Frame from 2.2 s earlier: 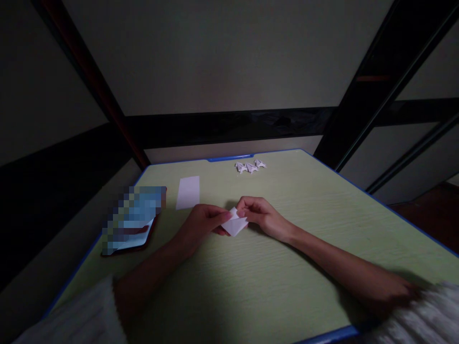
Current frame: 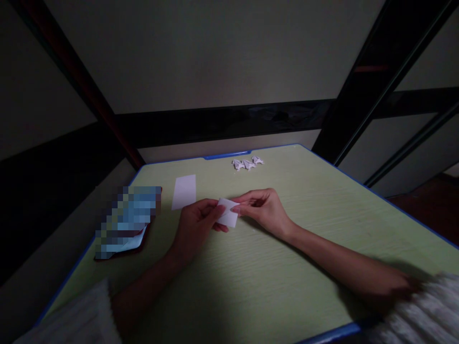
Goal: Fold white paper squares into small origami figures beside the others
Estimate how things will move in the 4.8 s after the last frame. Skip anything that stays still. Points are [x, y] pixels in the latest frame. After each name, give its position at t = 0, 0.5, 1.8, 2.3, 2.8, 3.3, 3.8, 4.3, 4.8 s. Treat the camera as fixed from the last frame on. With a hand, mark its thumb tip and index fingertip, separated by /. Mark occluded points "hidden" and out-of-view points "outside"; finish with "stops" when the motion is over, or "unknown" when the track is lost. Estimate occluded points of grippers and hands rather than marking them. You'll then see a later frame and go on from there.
creased white origami paper: [228, 213] [227, 213] [227, 215] [227, 218] [225, 222] [228, 213] [230, 217] [233, 216] [237, 238]
left hand: [227, 206]/[226, 209] [227, 206]/[225, 210] [226, 207]/[223, 213] [226, 207]/[226, 208] [223, 207]/[220, 220] [222, 203]/[217, 221] [224, 206]/[213, 222] [227, 209]/[222, 222] [232, 224]/[224, 234]
right hand: [231, 213]/[232, 203] [230, 216]/[233, 206] [229, 211]/[230, 208] [227, 213]/[231, 214] [229, 218]/[235, 220] [231, 208]/[239, 212] [231, 212]/[240, 214] [230, 209]/[241, 213] [232, 224]/[239, 228]

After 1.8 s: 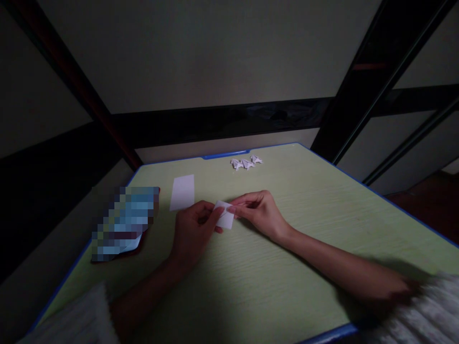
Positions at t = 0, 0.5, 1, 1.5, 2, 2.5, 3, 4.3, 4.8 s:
creased white origami paper: [225, 216] [225, 219] [224, 223] [226, 213] [228, 218] [231, 217] [235, 239] [215, 219] [228, 215]
left hand: [224, 208]/[221, 214] [224, 208]/[225, 209] [222, 208]/[218, 221] [220, 204]/[215, 222] [222, 207]/[212, 223] [225, 210]/[220, 223] [230, 225]/[223, 235] [212, 205]/[203, 214] [223, 207]/[217, 219]
right hand: [227, 212]/[228, 209] [225, 214]/[229, 215] [227, 218]/[233, 221] [230, 208]/[237, 212] [229, 213]/[238, 215] [228, 210]/[240, 214] [230, 225]/[237, 228] [243, 208]/[240, 211] [229, 212]/[238, 220]

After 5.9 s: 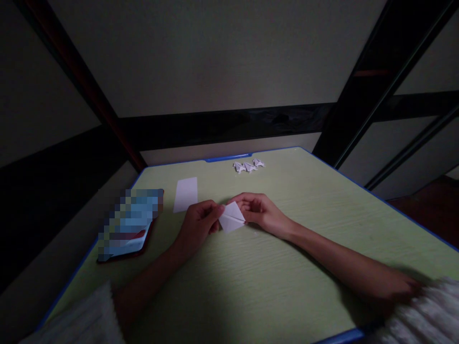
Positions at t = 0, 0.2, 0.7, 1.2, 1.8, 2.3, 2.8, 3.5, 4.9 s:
creased white origami paper: [232, 217] [235, 223] [242, 222] [244, 219] [238, 215] [237, 208] [227, 205] [224, 205] [235, 224]
left hand: [225, 207]/[219, 221] [231, 212]/[222, 228] [233, 218]/[228, 231] [233, 222]/[231, 229] [231, 220]/[229, 225] [232, 223]/[230, 226] [224, 207]/[223, 223] [233, 216]/[226, 226] [232, 211]/[226, 222]
right hand: [234, 218]/[228, 209] [234, 218]/[229, 213] [232, 209]/[240, 215] [234, 206]/[244, 203] [236, 202]/[243, 209] [241, 195]/[248, 199] [228, 222]/[238, 212] [229, 230]/[231, 212] [235, 202]/[236, 208]

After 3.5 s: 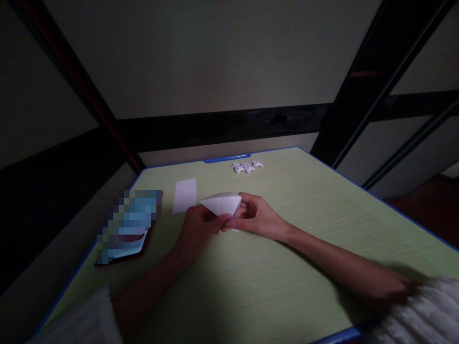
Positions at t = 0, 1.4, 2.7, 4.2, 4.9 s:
creased white origami paper: [223, 205] [234, 225] [235, 220] [229, 228] [224, 221]
left hand: [232, 217]/[225, 227] [231, 212]/[225, 223] [230, 211]/[227, 202] [227, 210]/[224, 221] [218, 206]/[218, 218]
right hand: [228, 230]/[230, 213] [234, 203]/[235, 209] [234, 202]/[240, 211] [234, 205]/[233, 211] [245, 193]/[248, 194]

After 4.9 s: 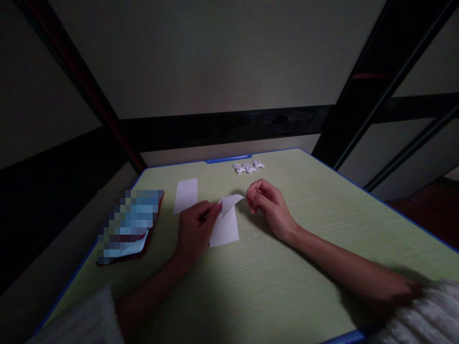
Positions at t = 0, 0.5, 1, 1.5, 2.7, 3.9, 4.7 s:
creased white origami paper: [226, 222] [229, 226] [232, 230] [235, 228] [248, 231] [250, 235] [244, 231]
left hand: [220, 207]/[220, 219] [225, 210]/[229, 216] [229, 214]/[233, 221] [232, 214]/[235, 220] [237, 216]/[235, 232] [239, 226]/[233, 236] [235, 216]/[232, 225]
right hand: [247, 194]/[250, 195] [239, 203]/[243, 195] [232, 214]/[234, 206] [235, 207]/[238, 207] [238, 203]/[241, 208] [234, 209]/[238, 203] [235, 204]/[240, 214]

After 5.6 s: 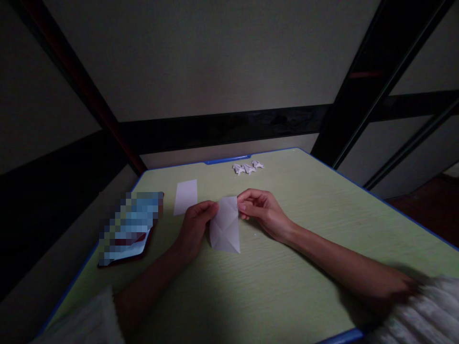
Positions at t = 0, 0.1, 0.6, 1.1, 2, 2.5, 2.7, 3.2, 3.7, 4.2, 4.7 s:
creased white origami paper: [225, 225] [225, 224] [240, 234] [231, 230] [232, 245] [231, 247] [231, 246] [231, 245] [231, 242] [230, 233] [233, 232]
left hand: [223, 206]/[220, 214] [223, 207]/[221, 214] [235, 215]/[230, 228] [229, 209]/[223, 220] [233, 217]/[226, 227] [236, 221]/[229, 228] [233, 218]/[229, 228] [232, 217]/[228, 227] [233, 216]/[227, 226] [228, 211]/[223, 221] [228, 211]/[225, 222]
right hand: [236, 206]/[237, 204] [237, 207]/[237, 204] [242, 209]/[236, 212] [241, 205]/[240, 212] [237, 213]/[243, 217] [233, 222]/[240, 222] [234, 223]/[240, 223] [236, 211]/[240, 220] [234, 211]/[244, 222] [233, 207]/[240, 217] [232, 211]/[239, 219]

